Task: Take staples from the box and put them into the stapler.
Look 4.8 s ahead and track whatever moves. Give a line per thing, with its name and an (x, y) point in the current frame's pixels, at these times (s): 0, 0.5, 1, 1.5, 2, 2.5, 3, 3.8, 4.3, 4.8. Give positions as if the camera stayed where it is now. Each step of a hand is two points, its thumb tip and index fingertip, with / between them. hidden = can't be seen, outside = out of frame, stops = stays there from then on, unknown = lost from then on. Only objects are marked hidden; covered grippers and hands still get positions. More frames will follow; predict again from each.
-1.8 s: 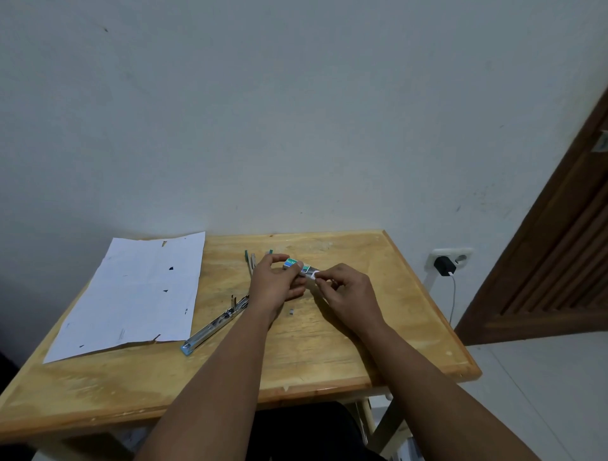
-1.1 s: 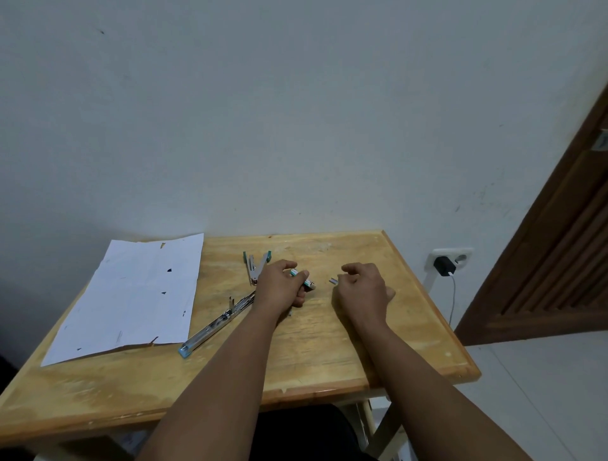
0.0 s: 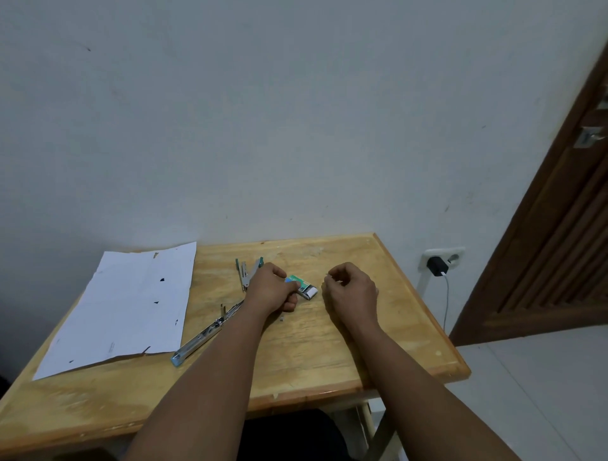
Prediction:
metal stapler with blue tips: (209, 332) (209, 332) (213, 323) (203, 327) (192, 331) (188, 330) stops
left hand: (295, 286)/(283, 278) (242, 271)/(243, 268) (232, 314)/(229, 303) (233, 321)/(236, 307) (232, 323)/(233, 318) (233, 316)/(236, 292) (234, 313)/(230, 284) stops
right hand: (329, 276)/(329, 276) (327, 277)/(326, 276) (328, 282)/(326, 279) (328, 285)/(327, 281) (332, 284)/(332, 284) (261, 297)/(262, 296) (238, 308)/(238, 307) (248, 313)/(245, 308) (237, 312)/(236, 308) (235, 317)/(233, 311)

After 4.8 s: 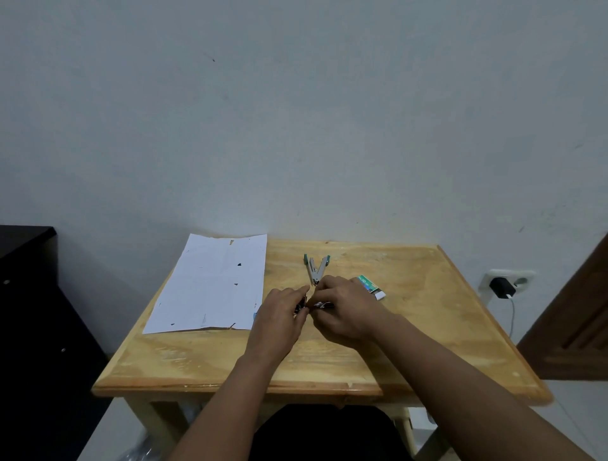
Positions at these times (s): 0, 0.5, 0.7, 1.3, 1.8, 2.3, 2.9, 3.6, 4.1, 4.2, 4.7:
metal stapler with blue tips: (305, 306) (307, 306) (307, 306) (308, 306) (318, 304) (315, 306) (316, 309) (313, 305) stops
left hand: (309, 305)/(307, 280) (309, 305)/(308, 281) (310, 305)/(308, 280) (310, 307)/(304, 286) (311, 309)/(318, 294) (307, 308)/(318, 293) (306, 310)/(314, 302) (307, 306)/(306, 306) (306, 305)/(306, 301) stops
right hand: (312, 307)/(306, 302) (325, 303)/(320, 301) (325, 303)/(320, 300) (331, 302)/(329, 301) (331, 302)/(327, 290) (327, 302)/(320, 294) (327, 308)/(321, 297) (328, 301)/(325, 299) (326, 295)/(318, 296) (328, 293)/(319, 294) (326, 294)/(319, 302)

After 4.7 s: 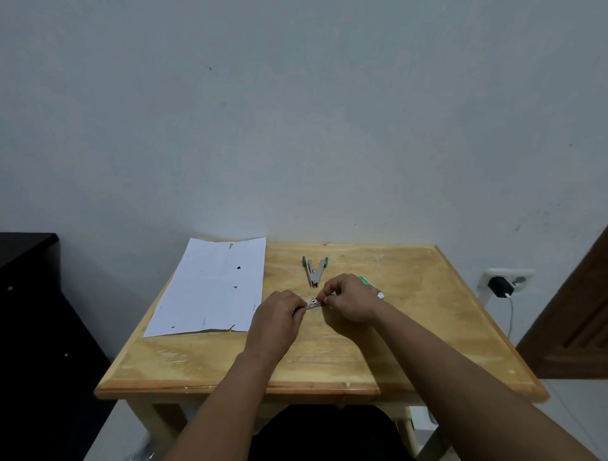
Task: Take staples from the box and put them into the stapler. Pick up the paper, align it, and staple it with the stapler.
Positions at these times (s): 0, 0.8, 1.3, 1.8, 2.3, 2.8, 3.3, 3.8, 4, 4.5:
metal stapler with blue tips: (311, 304) (310, 303) (312, 303) (312, 298) (311, 290) (301, 287) (287, 282) (266, 251) (265, 252) (270, 261)
left hand: (305, 306)/(306, 302) (304, 304)/(302, 304) (305, 305)/(305, 305) (306, 305)/(304, 291) (317, 306)/(311, 276) (292, 310)/(294, 298) (176, 283)/(179, 273) (199, 287)/(186, 282) (202, 286)/(188, 280) (168, 277)/(161, 256)
right hand: (323, 295)/(317, 303) (321, 302)/(321, 296) (326, 301)/(322, 293) (332, 298)/(332, 293) (310, 285)/(309, 281) (293, 280)/(303, 290) (275, 276)/(295, 275) (250, 261)/(268, 263) (247, 267)/(259, 267) (259, 274)/(259, 276)

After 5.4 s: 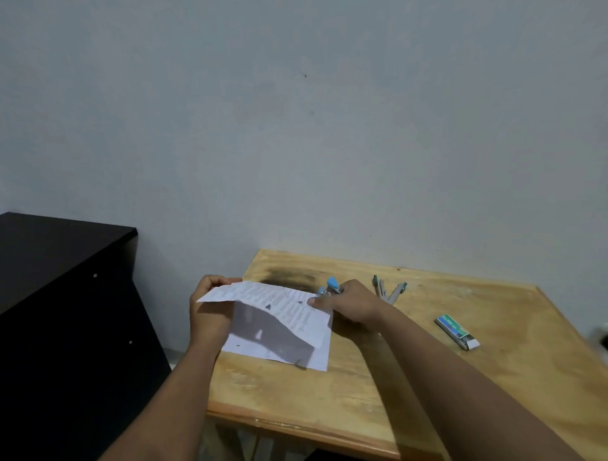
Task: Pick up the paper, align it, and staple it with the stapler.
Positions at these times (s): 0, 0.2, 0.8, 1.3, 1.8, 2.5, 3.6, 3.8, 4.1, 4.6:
metal stapler with blue tips: (331, 288) (346, 275) (368, 266) (365, 264) (353, 308) (350, 311) (336, 291) (347, 295) (361, 296) (361, 296)
white printed sheet of paper: (275, 314) (275, 304) (294, 297) (283, 265) (284, 267) (292, 268) (288, 289) stops
left hand: (231, 293)/(233, 290) (224, 274)/(227, 264) (258, 276)/(256, 272) (306, 302)/(298, 285) (298, 297)/(287, 281) (309, 305)/(294, 282) (280, 293)/(259, 268) (299, 301)/(279, 306) (307, 300)/(281, 310) (355, 280)/(352, 286)
right hand: (310, 299)/(330, 308) (324, 286)/(331, 292) (346, 275)/(350, 279) (340, 264)/(343, 268) (347, 275)/(328, 299) (343, 278)/(334, 312) (324, 291)/(346, 308) (349, 294)/(360, 299) (362, 274)/(373, 276) (387, 295)/(395, 300)

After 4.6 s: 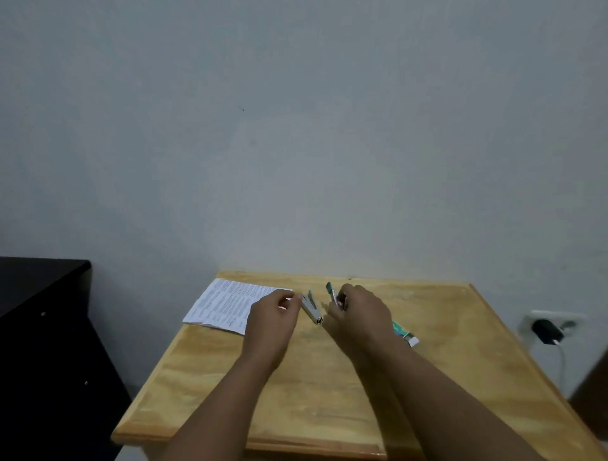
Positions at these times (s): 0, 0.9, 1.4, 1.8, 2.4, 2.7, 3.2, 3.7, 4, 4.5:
metal stapler with green tips: (335, 298) (296, 352) (314, 344) (312, 346) (315, 333) (315, 331) (314, 328) (322, 324) (329, 320) (348, 312)
left hand: (299, 292)/(298, 298) (293, 298)/(311, 306) (323, 333)/(321, 298) (324, 337)/(318, 331) (317, 333)/(320, 319) (318, 332)/(318, 318) (315, 336)/(313, 323) (317, 335)/(313, 335) (317, 331)/(318, 331) (352, 319)/(350, 319)
right hand: (332, 304)/(340, 307) (342, 292)/(335, 302) (330, 306)/(330, 322) (328, 306)/(328, 322) (346, 291)/(346, 279) (333, 304)/(331, 291) (324, 315)/(326, 296) (327, 310)/(328, 299) (352, 290)/(334, 306) (351, 280)/(334, 287)

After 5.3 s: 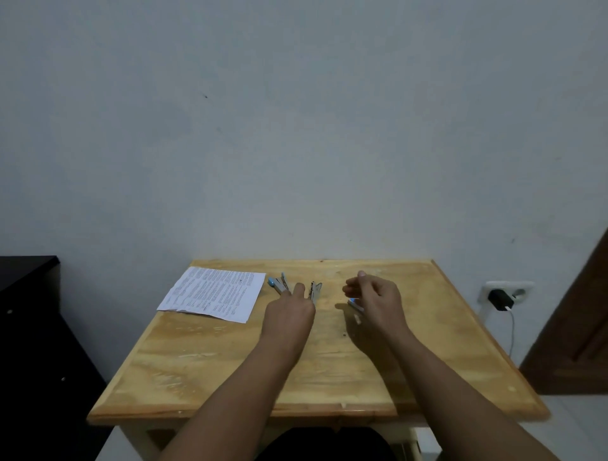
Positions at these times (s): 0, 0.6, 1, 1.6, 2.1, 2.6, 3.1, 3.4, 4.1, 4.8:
small green and blue staple box: (355, 305) (364, 306) (367, 307) (365, 306) (368, 307) stops
left hand: (289, 321)/(300, 307) (320, 312)/(320, 303) (353, 312)/(354, 304) (356, 311)/(357, 303) (356, 310)/(358, 301) (355, 310)/(356, 303) (352, 312)/(355, 300) (350, 319)/(354, 303) (352, 315)/(358, 305) (357, 310)/(361, 305)
right hand: (363, 274)/(348, 284) (369, 314)/(372, 306) (372, 314)/(379, 314) (369, 311)/(369, 306) (378, 309)/(379, 311) (391, 301)/(390, 300) (389, 310)/(386, 310) (384, 315)/(381, 310) (378, 316)/(370, 311) (384, 313)/(374, 310)

